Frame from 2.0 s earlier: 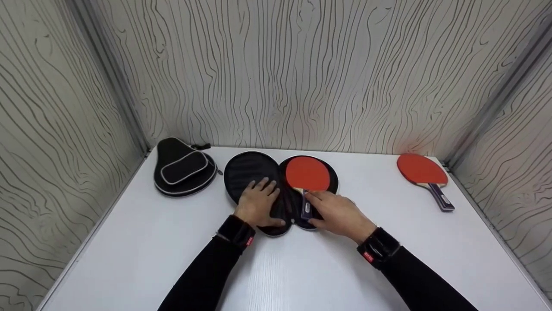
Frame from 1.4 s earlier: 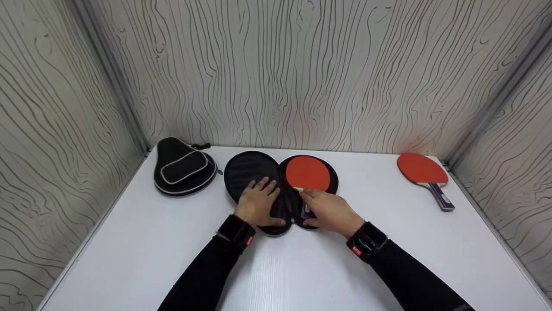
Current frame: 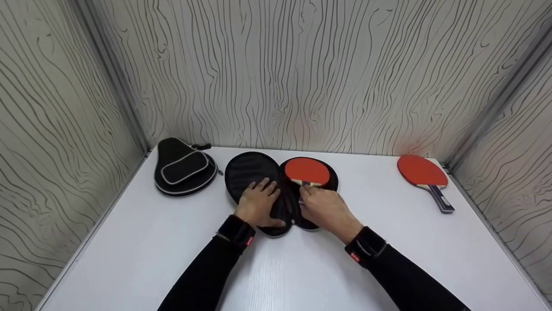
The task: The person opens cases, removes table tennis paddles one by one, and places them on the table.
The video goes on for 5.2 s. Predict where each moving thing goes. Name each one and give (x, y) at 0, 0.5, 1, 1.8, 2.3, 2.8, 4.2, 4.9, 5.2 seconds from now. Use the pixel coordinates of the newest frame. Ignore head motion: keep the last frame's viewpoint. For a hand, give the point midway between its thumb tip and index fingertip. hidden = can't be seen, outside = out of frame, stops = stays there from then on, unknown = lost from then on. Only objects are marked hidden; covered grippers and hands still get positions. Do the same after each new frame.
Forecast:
red table tennis paddle: (307, 175) (309, 169) (313, 164) (331, 155) (354, 152) (373, 157) (387, 167) (385, 169) (383, 170)
right hand: (308, 205) (317, 187) (327, 180) (347, 172) (371, 169) (390, 172) (401, 186) (388, 199) (385, 197)

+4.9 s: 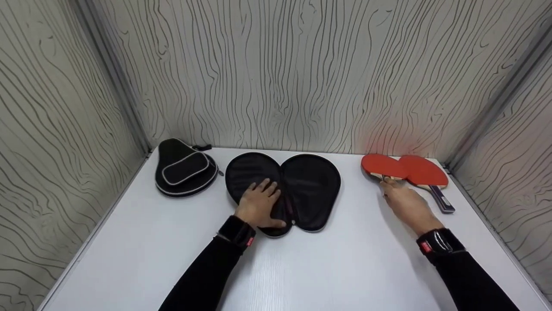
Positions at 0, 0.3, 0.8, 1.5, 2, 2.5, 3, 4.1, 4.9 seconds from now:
maroon paddle case with black lining: (284, 190) (284, 190) (283, 191) (283, 191) (283, 196) (283, 197) (283, 196) (287, 200) (287, 202)
left hand: (289, 214) (289, 214) (289, 214) (289, 214) (287, 215) (265, 177) (240, 175) (262, 162) (280, 186)
right hand: (389, 199) (385, 197) (381, 199) (390, 213) (367, 202) (338, 209) (331, 221) (328, 227) (320, 233)

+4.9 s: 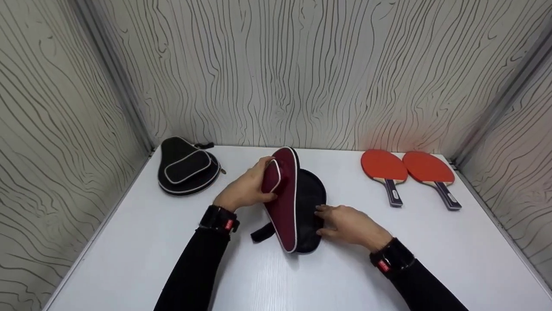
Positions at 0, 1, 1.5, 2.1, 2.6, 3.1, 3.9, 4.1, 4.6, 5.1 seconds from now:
maroon paddle case with black lining: (289, 200) (293, 214) (292, 216) (301, 206) (319, 185) (333, 176) stops
left hand: (282, 184) (296, 197) (298, 206) (294, 201) (292, 199) (285, 191) (240, 166) (224, 165) (200, 174) (201, 178)
right hand: (323, 231) (329, 210) (300, 254) (311, 245) (327, 223) (337, 210) stops

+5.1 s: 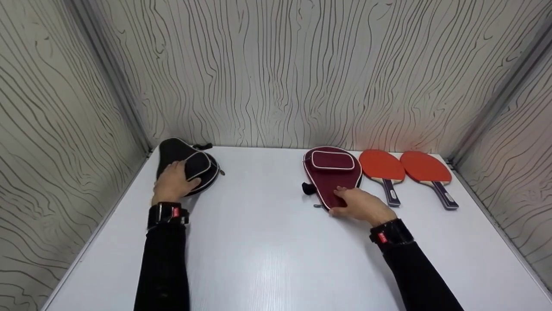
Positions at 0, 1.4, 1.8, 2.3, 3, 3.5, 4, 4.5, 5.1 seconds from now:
black paddle case with white piping: (185, 168) (216, 184) (228, 189) (241, 194) (251, 204) (253, 204) (252, 199) stops
left hand: (199, 179) (234, 189) (246, 194) (256, 200) (266, 208) (266, 206) (266, 200) (265, 196) (273, 201)
right hand: (338, 209) (328, 205) (318, 208) (306, 213) (297, 219) (300, 217) (300, 217) (296, 228) (303, 217)

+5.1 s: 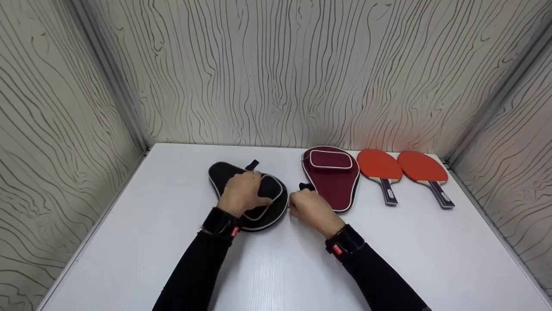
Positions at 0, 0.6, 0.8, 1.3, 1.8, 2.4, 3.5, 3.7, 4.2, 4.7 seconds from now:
left hand: (272, 200) (270, 192) (266, 194) (258, 203) (258, 202) (259, 198) (260, 195) (260, 198) (258, 210) (258, 219)
right hand: (301, 216) (308, 212) (308, 212) (307, 212) (306, 214) (306, 217) (301, 222) (305, 217) (310, 210) (312, 209)

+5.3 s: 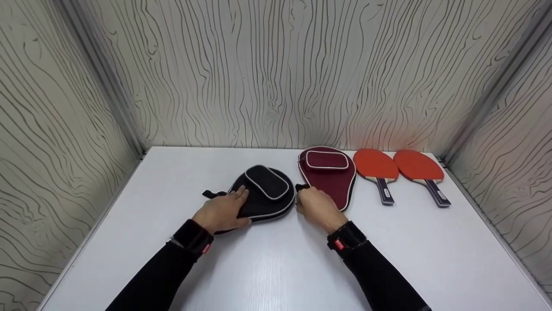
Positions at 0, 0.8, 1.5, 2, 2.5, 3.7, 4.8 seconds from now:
black paddle case with white piping: (256, 198) (258, 191) (262, 205) (269, 218) (267, 221) (255, 207) (241, 190)
left hand: (255, 214) (261, 208) (268, 225) (276, 240) (289, 238) (280, 218) (267, 198)

